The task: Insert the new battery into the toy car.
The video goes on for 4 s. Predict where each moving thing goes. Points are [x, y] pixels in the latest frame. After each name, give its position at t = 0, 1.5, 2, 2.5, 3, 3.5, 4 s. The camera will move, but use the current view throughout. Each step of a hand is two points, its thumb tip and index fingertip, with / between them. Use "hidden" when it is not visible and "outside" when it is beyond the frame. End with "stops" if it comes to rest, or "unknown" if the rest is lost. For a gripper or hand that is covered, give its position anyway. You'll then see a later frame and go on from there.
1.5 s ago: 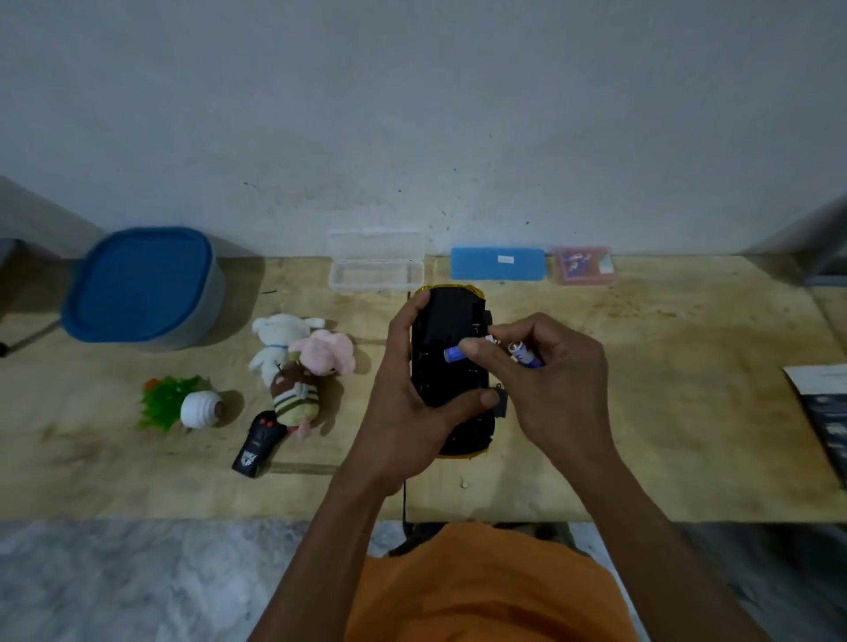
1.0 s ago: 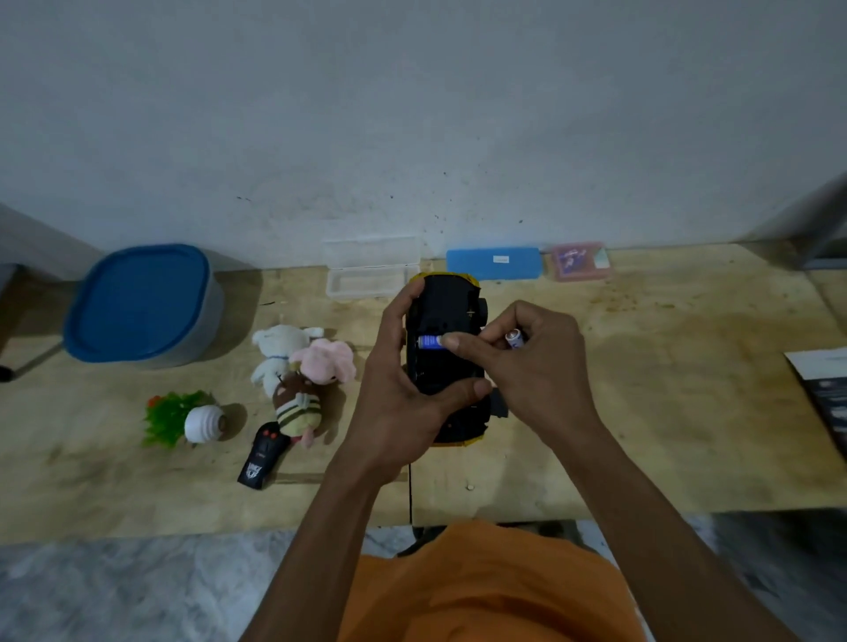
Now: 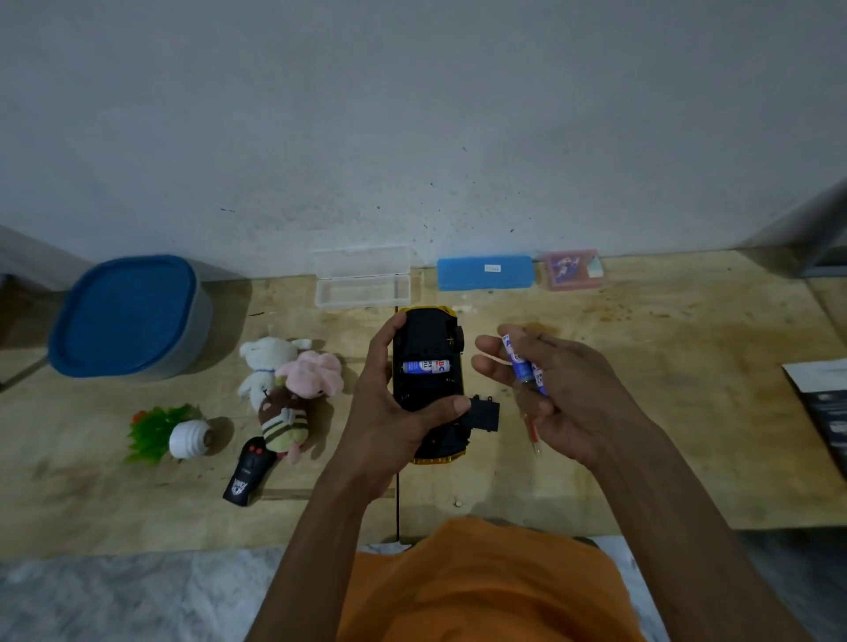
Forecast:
gold toy car: [430, 384] [420, 380] [422, 381] [425, 379] [417, 373] [412, 383] [413, 382]
blue AA battery: [426, 367] [417, 362] [407, 364] [411, 359] [415, 353] [407, 364] [408, 362]
blue AA battery: [516, 357] [446, 333] [414, 352] [405, 373] [416, 368] [409, 378] [410, 377]
blue AA battery: [540, 380] [466, 363] [453, 336] [464, 345] [475, 352] [485, 360] [476, 350]
left hand: [464, 408]/[415, 316] [449, 408]/[404, 312] [449, 414]/[412, 311] [454, 423]/[413, 308] [446, 419]/[403, 305] [443, 426]/[396, 318] [439, 423]/[396, 319]
right hand: [511, 338]/[495, 336] [445, 329]/[430, 325] [398, 349]/[408, 332] [402, 372]/[396, 362] [423, 303]/[446, 328] [475, 358]/[459, 331] [469, 345]/[463, 330]

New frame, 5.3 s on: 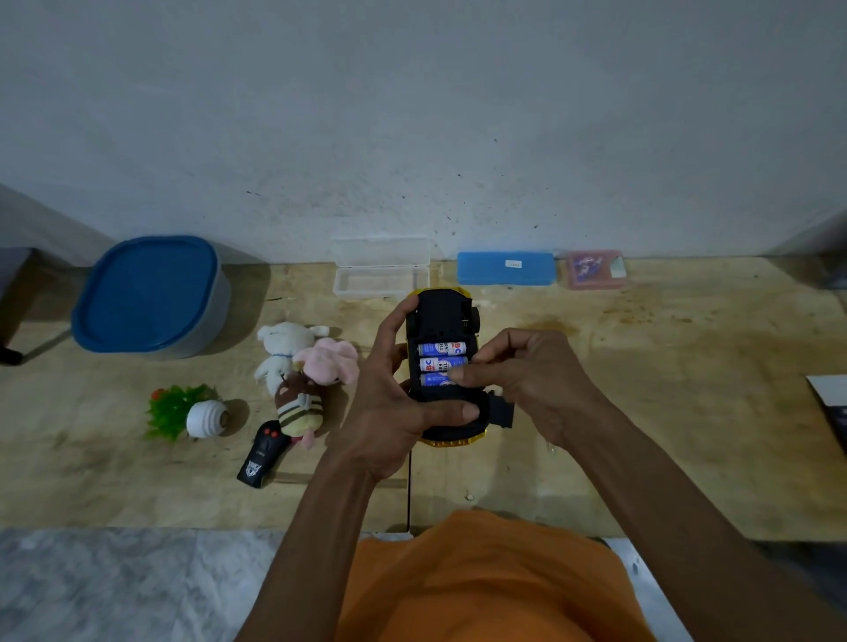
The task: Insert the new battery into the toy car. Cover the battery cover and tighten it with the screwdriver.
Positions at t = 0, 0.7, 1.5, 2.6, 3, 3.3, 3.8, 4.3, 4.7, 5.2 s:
gold toy car: [445, 367] [423, 372] [428, 364] [446, 362] [444, 361] [456, 365] [470, 367] [471, 381] [459, 369] [467, 364]
blue AA battery: [442, 348] [420, 356] [424, 348] hidden hidden hidden hidden hidden hidden hidden
blue AA battery: [443, 363] [422, 368] [426, 360] hidden hidden hidden hidden hidden hidden hidden
blue AA battery: [442, 379] [423, 379] [428, 371] hidden hidden hidden hidden hidden hidden hidden
black battery cover: [500, 410] [500, 410] [497, 382] [445, 356] [441, 357] [455, 360] [477, 361] [480, 372] [466, 361] [470, 358]
red and clear screwdriver: [547, 422] [547, 422] [547, 422] [547, 422] [547, 422] [547, 422] [547, 422] [545, 392] [602, 282] [586, 281]
left hand: [473, 420]/[427, 301] [447, 414]/[408, 321] [455, 406]/[412, 312] [469, 434]/[430, 296] [465, 427]/[431, 298] [478, 429]/[447, 304] [499, 415]/[457, 313] [498, 417]/[457, 324] [483, 410]/[442, 310] [491, 407]/[447, 295]
right hand: [454, 378]/[479, 368] [504, 401]/[515, 392] [512, 377]/[513, 379] [450, 330]/[455, 323] [455, 342]/[458, 325] [469, 345]/[474, 337] [545, 321]/[539, 316] [546, 418]/[545, 404] [553, 291]/[579, 264] [538, 284]/[601, 225]

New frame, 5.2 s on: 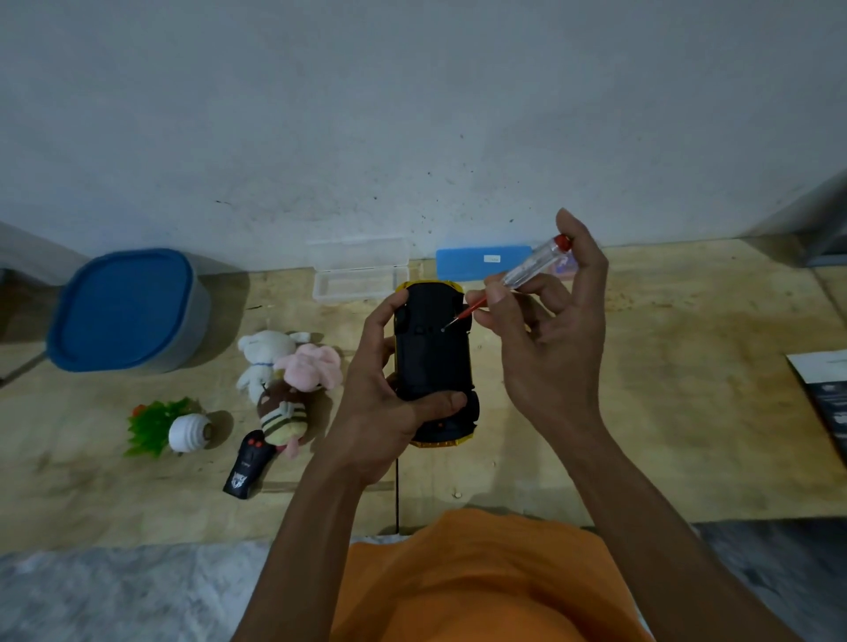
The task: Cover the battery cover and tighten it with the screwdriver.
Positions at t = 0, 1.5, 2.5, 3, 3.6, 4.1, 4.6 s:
gold toy car: [435, 364] [430, 362] [427, 374] [430, 392] [408, 402] [410, 407] [429, 394]
black battery cover: [433, 359] [428, 355] [426, 367] [428, 387] [407, 396] hidden hidden
red and clear screwdriver: [511, 281] [466, 271] [461, 279] [451, 299] [501, 326] [544, 366] [575, 358]
left hand: [462, 406]/[413, 296] [459, 407]/[411, 293] [459, 419]/[409, 304] [461, 438]/[413, 320] [410, 398]/[376, 347] [412, 403]/[397, 360] [436, 375]/[421, 353]
right hand: [498, 280]/[557, 217] [458, 268]/[491, 198] [454, 266]/[479, 220] [444, 280]/[468, 222] [517, 301]/[551, 267] [555, 348]/[580, 320] [580, 345]/[601, 316]

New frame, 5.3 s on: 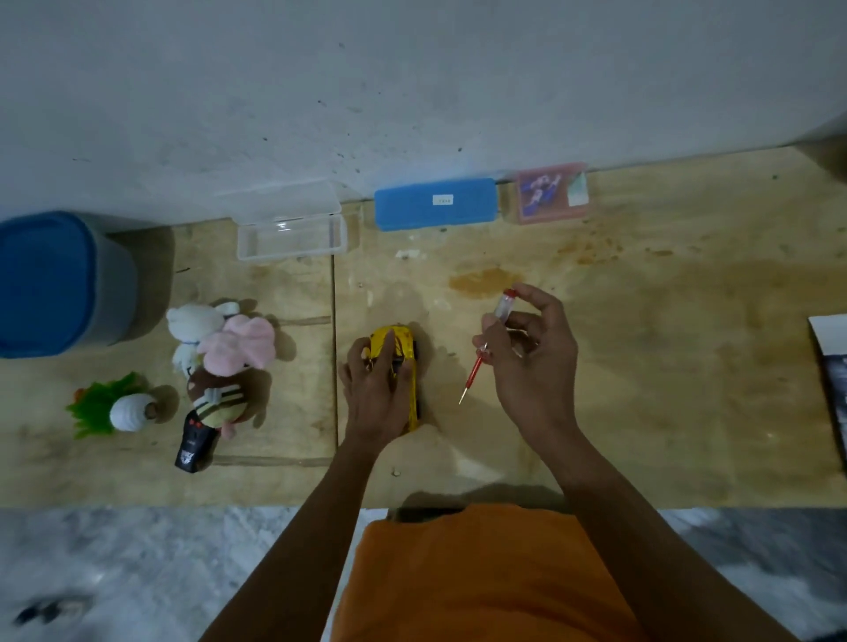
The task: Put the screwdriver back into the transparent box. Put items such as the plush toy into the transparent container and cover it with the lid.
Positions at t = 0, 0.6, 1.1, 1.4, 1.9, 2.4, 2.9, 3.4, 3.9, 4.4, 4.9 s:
red and clear screwdriver: [488, 343] [342, 244] [265, 240] [270, 238] [273, 234] hidden hidden hidden hidden hidden hidden
blue container lid: [37, 285] [37, 285] [37, 285] [37, 285] [37, 285] [37, 285] [37, 285] [37, 285] [37, 285] [36, 288] [9, 284]
left hand: [409, 361]/[391, 336] [343, 324]/[321, 301] [258, 266]/[235, 238] [271, 258]/[241, 233] [273, 251]/[209, 205] [263, 240]/[261, 228] [246, 255]/[249, 218] [105, 374]/[90, 347] outside [18, 317]/outside outside
right hand: [493, 317]/[512, 289] [350, 257]/[352, 253] [287, 246]/[288, 244] [290, 240]/[290, 236] [300, 225]/[299, 214] [308, 228]/[312, 217] [310, 247]/[301, 214] [162, 353]/[153, 331] [39, 319]/[59, 293] [56, 298]/[65, 289] [32, 301]/[55, 280]

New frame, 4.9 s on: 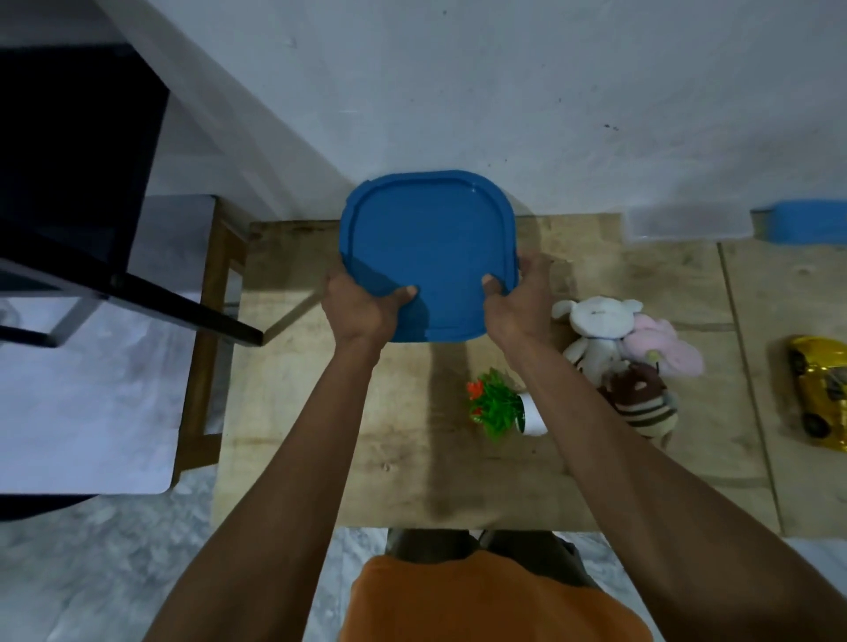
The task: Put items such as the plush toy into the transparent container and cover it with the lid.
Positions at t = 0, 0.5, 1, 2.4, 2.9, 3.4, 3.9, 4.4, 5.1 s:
blue container lid: [427, 254] [367, 432] [380, 450] [387, 442] stops
white plush toy: [600, 334] [600, 334] [600, 334] [603, 312] [620, 316] [491, 254] [402, 236] [393, 239] [402, 251]
pink and brown striped plush toys: [650, 375] [650, 375] [650, 375] [646, 345] [689, 333] [579, 256] [454, 241] [448, 245] [457, 259]
left hand: [418, 284]/[355, 257] [365, 473]/[287, 440] [371, 487]/[305, 449] [633, 300]/[594, 282] [654, 297]/[621, 280] [511, 226]/[472, 211] [413, 227]/[396, 216] [413, 222]/[397, 209] [525, 352]/[471, 336]
right hand: [490, 273]/[514, 253] [427, 450]/[441, 395] [443, 473]/[454, 427] [673, 335]/[687, 312] [723, 319]/[740, 296] [610, 236]/[627, 207] [445, 236]/[460, 207] [442, 238]/[458, 199] [640, 358]/[659, 332]

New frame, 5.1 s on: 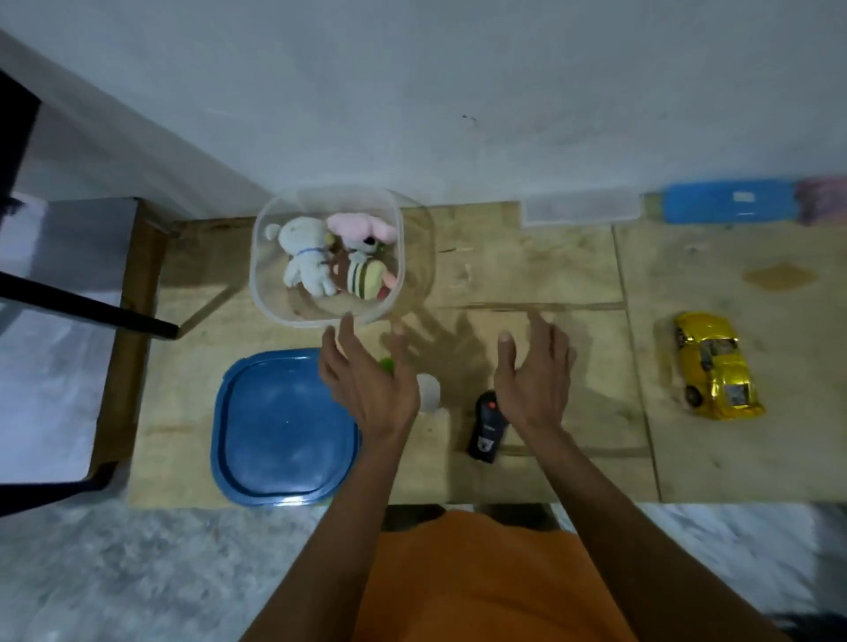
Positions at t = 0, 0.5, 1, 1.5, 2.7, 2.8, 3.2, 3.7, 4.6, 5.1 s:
blue container lid: [287, 428] [287, 428] [287, 428] [287, 428] [287, 428] [287, 428] [287, 428] [287, 428] [293, 414] [332, 270]
small artificial plant in white pot: [414, 385] [398, 367] [405, 357] [347, 297] [308, 280] [306, 275] [300, 280] [300, 280] [300, 280] hidden
black remote control: [487, 426] [493, 407] [515, 387] [466, 297] [331, 291] [328, 295] [324, 293] [324, 293] [324, 293] hidden
left hand: [394, 332]/[349, 320] [434, 357]/[377, 353] [434, 358]/[390, 341] [375, 299]/[310, 275] [257, 259]/[255, 231] [256, 248]/[254, 226] [248, 259]/[244, 239] [248, 403]/[222, 387] [231, 394]/[201, 385] [285, 245]/[260, 254]
right hand: [509, 335]/[531, 311] [476, 417]/[511, 387] [504, 387]/[530, 366] [451, 295]/[485, 262] [353, 251]/[354, 225] [347, 250]/[351, 227] [342, 262]/[352, 236] [342, 393]/[355, 357] [357, 414]/[389, 375] [382, 257]/[411, 230]

